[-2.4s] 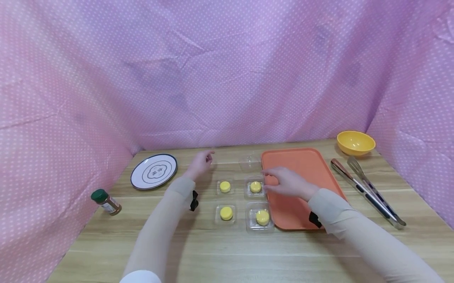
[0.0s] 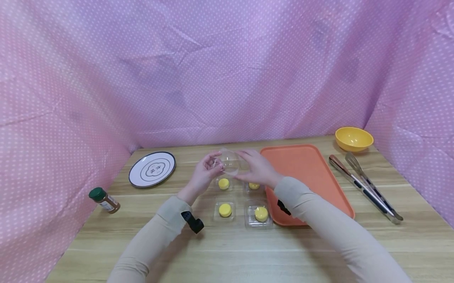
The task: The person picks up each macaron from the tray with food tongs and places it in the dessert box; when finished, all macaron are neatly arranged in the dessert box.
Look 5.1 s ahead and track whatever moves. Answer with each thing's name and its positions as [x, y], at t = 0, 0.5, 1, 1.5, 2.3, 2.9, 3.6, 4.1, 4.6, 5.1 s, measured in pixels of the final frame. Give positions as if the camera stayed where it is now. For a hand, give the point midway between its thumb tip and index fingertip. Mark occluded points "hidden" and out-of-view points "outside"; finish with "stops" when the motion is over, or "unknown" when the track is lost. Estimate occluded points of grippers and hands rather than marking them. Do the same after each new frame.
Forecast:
clear plastic dessert box lid: [229, 162] [228, 165] [225, 169] [223, 178] stops
left hand: [220, 160] [218, 165] [217, 170] [217, 178] [218, 182] stops
right hand: [233, 165] [232, 167] [228, 171] [226, 178] [225, 181] [225, 181] [225, 181] [225, 180] [233, 172] [250, 160]

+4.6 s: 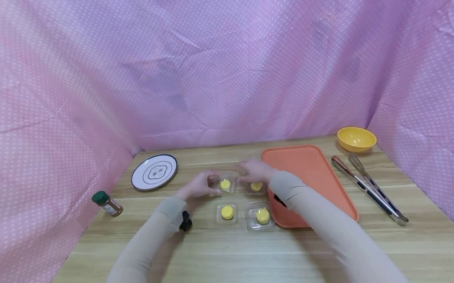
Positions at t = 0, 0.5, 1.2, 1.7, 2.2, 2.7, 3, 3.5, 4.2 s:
clear plastic dessert box lid: [250, 158] [250, 158] [250, 161] [249, 159] [246, 160] [244, 162] [240, 162] [228, 165] [224, 180]
left hand: [219, 185] [219, 185] [219, 185] [220, 185] [219, 185] [219, 185] [221, 184] [216, 174] [219, 184]
right hand: [234, 174] [251, 162] [256, 168] [254, 168] [255, 164] [253, 164] [249, 164] [239, 164] [230, 174]

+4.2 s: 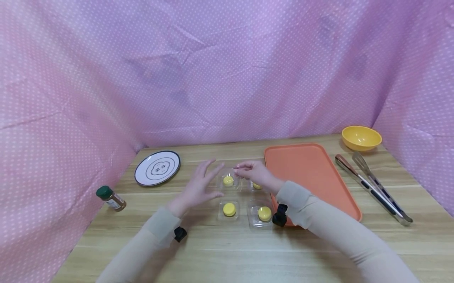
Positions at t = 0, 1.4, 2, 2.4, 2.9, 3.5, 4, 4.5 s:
clear plastic dessert box lid: [227, 178] [228, 204] [228, 206] stops
left hand: [222, 181] [219, 203] [219, 205] [220, 208] stops
right hand: [233, 171] [231, 206] [228, 206] [228, 209] stops

